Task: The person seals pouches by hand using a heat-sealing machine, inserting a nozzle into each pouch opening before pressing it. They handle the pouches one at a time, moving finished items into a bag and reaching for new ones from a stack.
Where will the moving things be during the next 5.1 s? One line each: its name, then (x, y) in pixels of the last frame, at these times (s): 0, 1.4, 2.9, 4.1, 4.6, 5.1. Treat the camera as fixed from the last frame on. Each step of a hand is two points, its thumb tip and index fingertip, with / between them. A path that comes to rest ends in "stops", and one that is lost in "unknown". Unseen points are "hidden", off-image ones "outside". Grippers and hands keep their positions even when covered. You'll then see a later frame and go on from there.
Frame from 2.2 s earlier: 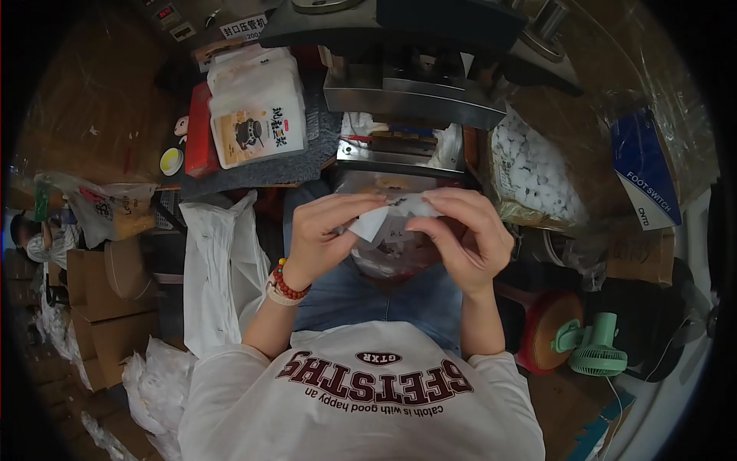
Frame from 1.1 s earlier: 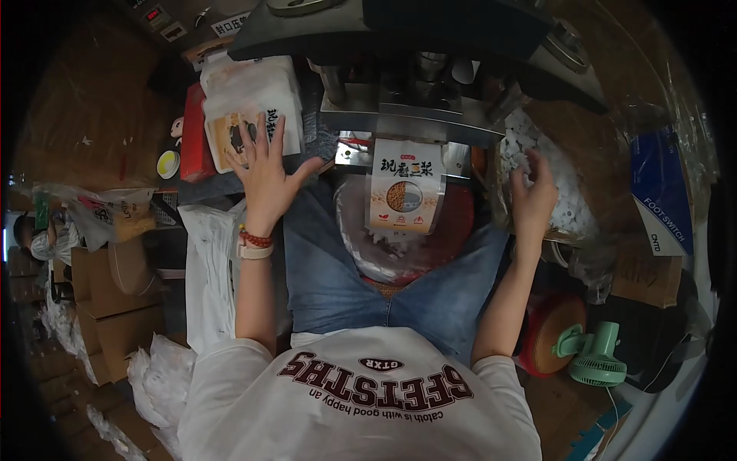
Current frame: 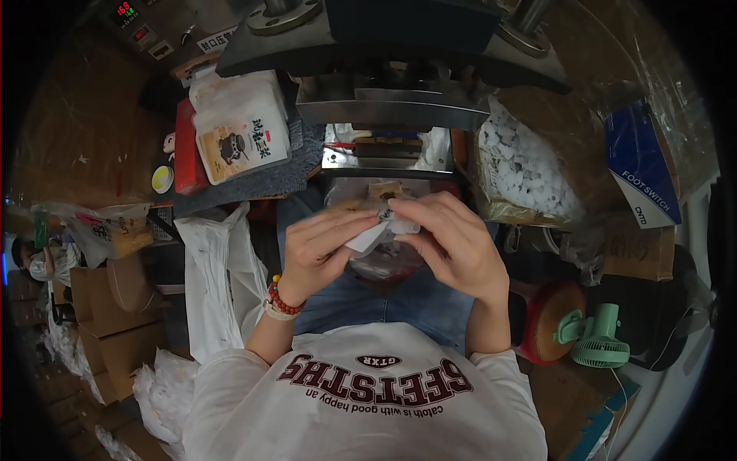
printed soy milk pouch: (366, 227) (384, 178) hidden hidden hidden hidden
printed soy milk pouch: (242, 142) (313, 202) (389, 189) hidden hidden hidden
printed soy milk pouch: hidden (238, 139) (238, 139) (300, 206) (380, 222) (384, 184)
white plastic nozzle: (402, 226) (386, 148) hidden hidden hidden hidden
white plastic nozzle: hidden hidden hidden (377, 213) (395, 182) hidden
left hand: (348, 236)/(372, 215) (308, 224)/(329, 199) (319, 133)/(322, 139) (308, 226)/(323, 201) (376, 218)/(378, 213) (381, 157)/(390, 160)
right hand: (406, 241)/(397, 203) (367, 228)/(370, 202) (532, 440)/(535, 447) (381, 230)/(381, 200) (418, 211)/(411, 176) (500, 168)/(503, 153)

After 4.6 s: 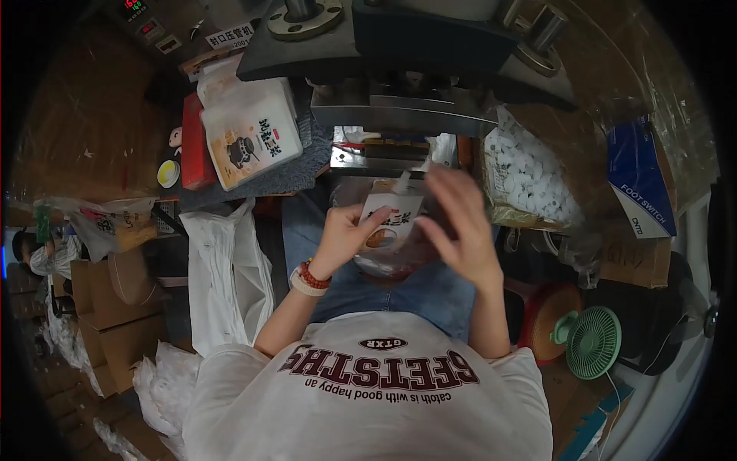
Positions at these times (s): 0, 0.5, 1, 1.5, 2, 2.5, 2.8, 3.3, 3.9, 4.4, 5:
printed soy milk pouch: (388, 222) (394, 187) (393, 186) hidden hidden hidden hidden hidden hidden hidden hidden
printed soy milk pouch: (251, 142) (251, 142) (280, 185) (334, 212) (390, 224) (380, 212) (380, 212) (380, 212) (380, 212) (380, 212) hidden
printed soy milk pouch: hidden hidden (251, 140) (251, 140) (251, 140) (251, 140) (274, 180) (258, 146) (261, 143) (248, 157) (305, 210)
white plastic nozzle: hidden hidden (415, 207) (414, 209) (398, 165) hidden hidden hidden hidden hidden hidden
white plastic nozzle: hidden hidden hidden hidden hidden hidden hidden hidden hidden (469, 213) (378, 219)
left hand: (383, 217)/(385, 213) (390, 159)/(397, 162) (289, 210)/(295, 185) (337, 236)/(359, 213) (383, 200)/(385, 208) (346, 150)/(306, 119) (288, 211)/(290, 183) (277, 149)/(256, 118) (259, 140)/(240, 101) (298, 161)/(259, 138) (314, 236)/(330, 212)
right hand: (425, 214)/(421, 181) (504, 172)/(507, 158) (417, 215)/(414, 195) (432, 234)/(424, 202) (459, 189)/(473, 159) (500, 174)/(507, 153) (500, 167)/(507, 152) (501, 156)/(506, 148) (503, 155)/(508, 146) (472, 222)/(479, 208) (398, 239)/(388, 219)

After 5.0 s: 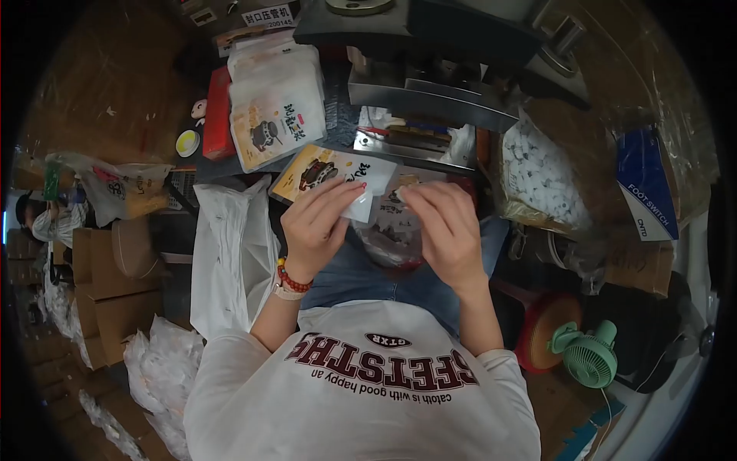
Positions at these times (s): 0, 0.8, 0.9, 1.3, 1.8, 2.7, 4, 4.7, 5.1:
printed soy milk pouch: (332, 180) (414, 176) (415, 178) (415, 171) hidden hidden hidden hidden hidden
printed soy milk pouch: (276, 129) (276, 129) (276, 129) (295, 162) (386, 210) (416, 175) hidden hidden hidden
printed soy milk pouch: hidden hidden hidden (282, 112) (282, 112) (294, 139) (421, 175) (420, 159) hidden
printed soy milk pouch: hidden hidden hidden hidden hidden (287, 101) (287, 101) (332, 165) (409, 212)
white plastic nozzle: hidden hidden hidden (506, 160) (418, 205) hidden hidden hidden hidden
white plastic nozzle: hidden hidden hidden hidden hidden (514, 173) hidden (426, 132) hidden
white plastic nozzle: hidden hidden hidden hidden hidden hidden hidden (389, 176) (419, 167)
left hand: (336, 209)/(355, 185) (411, 139)/(415, 146) (406, 139)/(411, 148) (315, 187)/(314, 154) (380, 216)/(394, 202) (320, 177)/(311, 140) (416, 146)/(420, 154) (328, 191)/(348, 169) (405, 190)/(405, 195)
right hand: (420, 216)/(414, 194) (506, 160)/(512, 155) (506, 164)/(511, 158) (505, 171)/(513, 161) (423, 218)/(421, 185) (510, 173)/(516, 160) (507, 168)/(513, 156) (407, 193)/(408, 172) (455, 179)/(464, 152)

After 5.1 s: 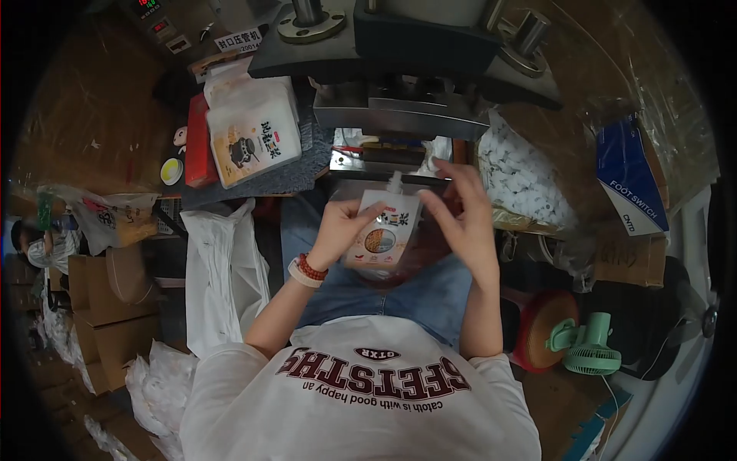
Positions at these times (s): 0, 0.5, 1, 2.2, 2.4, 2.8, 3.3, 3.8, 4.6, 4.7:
printed soy milk pouch: (382, 232) (389, 193) (387, 190) hidden hidden hidden hidden hidden hidden hidden
printed soy milk pouch: (253, 144) (253, 144) (288, 191) (393, 189) (393, 189) hidden hidden hidden hidden hidden
printed soy milk pouch: hidden hidden (252, 139) (252, 139) (273, 185) (328, 215) (392, 198) (395, 187) hidden hidden
printed soy milk pouch: hidden hidden hidden hidden (253, 139) (253, 139) (253, 139) (253, 139) (388, 215) (388, 207)
white plastic nozzle: hidden hidden hidden hidden (462, 179) (365, 222) (396, 143) hidden hidden hidden
white plastic nozzle: hidden hidden hidden hidden hidden hidden hidden hidden (440, 193) (476, 195)
left hand: (381, 207)/(383, 211) (383, 164)/(386, 170) (288, 214)/(297, 189) (305, 155)/(272, 125) (294, 211)/(295, 180) (328, 236)/(350, 211) (392, 166)/(398, 168) (303, 175)/(278, 139) (375, 226)/(381, 211) (369, 223)/(376, 205)
right hand: (428, 194)/(435, 165) (494, 174)/(495, 171) (445, 187)/(458, 170) (500, 167)/(505, 159) (458, 189)/(468, 175) (373, 236)/(373, 212) (499, 170)/(512, 161) (498, 174)/(504, 164) (435, 209)/(441, 182) (465, 211)/(472, 183)

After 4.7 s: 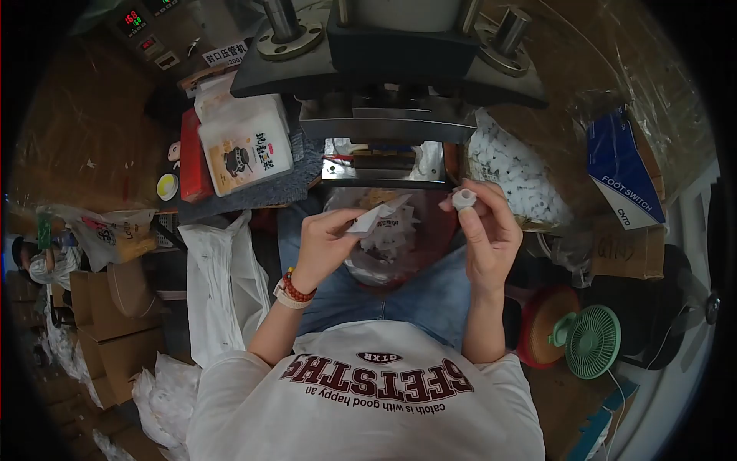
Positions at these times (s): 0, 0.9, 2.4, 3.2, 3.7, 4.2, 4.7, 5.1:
printed soy milk pouch: (378, 216) (381, 201) hidden hidden hidden hidden hidden hidden
printed soy milk pouch: (245, 154) (245, 154) (368, 234) (383, 220) (380, 194) (380, 194) hidden hidden
printed soy milk pouch: hidden hidden (246, 155) (246, 155) (246, 155) (298, 204) (379, 234) (381, 200)
white plastic nozzle: hidden hidden (376, 227) (383, 163) (381, 160) (379, 157) hidden hidden
white plastic nozzle: hidden hidden hidden hidden hidden (382, 218) (387, 178) hidden
left hand: (362, 231)/(368, 213) (378, 169)/(385, 175) (369, 244)/(372, 233) (382, 194)/(389, 195) (336, 167)/(323, 153) (300, 227)/(310, 206) (375, 207)/(377, 210) (374, 171)/(377, 178)
right hand: (454, 215)/(460, 188) (479, 168)/(485, 151) (385, 230)/(387, 207) (477, 193)/(482, 178) (490, 182)/(495, 171) (385, 232)/(385, 206) (445, 195)/(456, 164) (484, 173)/(486, 163)

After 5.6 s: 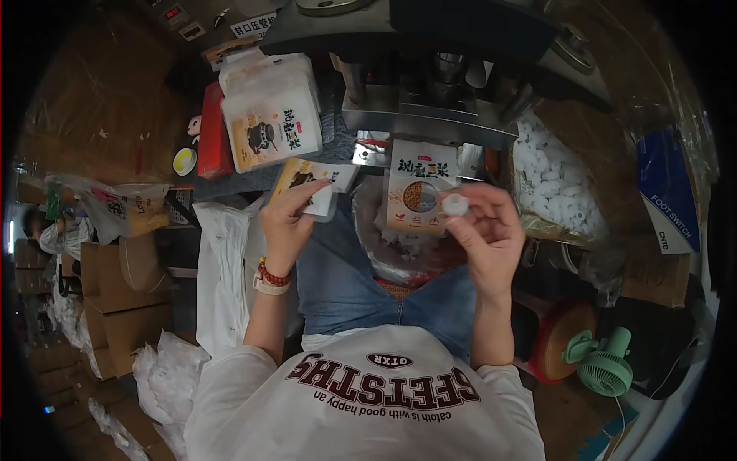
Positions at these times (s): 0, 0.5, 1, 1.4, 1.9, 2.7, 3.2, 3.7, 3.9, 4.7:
printed soy milk pouch: (313, 187) (408, 228) (419, 197) (419, 186) hidden hidden hidden hidden hidden hidden
printed soy milk pouch: (272, 130) (272, 130) (272, 130) (289, 174) (343, 196) (409, 223) (423, 192) (420, 186) (420, 186) hidden
printed soy milk pouch: hidden hidden hidden (272, 127) (272, 127) (272, 127) (272, 127) (297, 173) (321, 196) (419, 190)
white plastic nozzle: (455, 205) (426, 188) hidden hidden hidden hidden hidden hidden hidden hidden
white plastic nozzle: hidden hidden hidden hidden (406, 208) (439, 220) hidden hidden hidden hidden
white plastic nozzle: hidden hidden hidden hidden hidden hidden hidden (513, 184) (424, 194) hidden
left hand: (310, 208)/(324, 184) (404, 231)/(404, 225) (414, 162)/(415, 168) (301, 202)/(307, 171) (343, 224)/(366, 204) (388, 237)/(404, 216) (411, 159)/(417, 165) (309, 201)/(308, 167) (314, 217)/(333, 190) (417, 160)/(425, 164)
right hand: (449, 223)/(462, 183) (444, 214)/(448, 178) (521, 172)/(522, 153) (544, 168)/(543, 159) (420, 217)/(422, 196) (427, 239)/(441, 191) (519, 167)/(527, 155) (507, 192)/(527, 173) (428, 222)/(430, 203) (520, 175)/(520, 167)

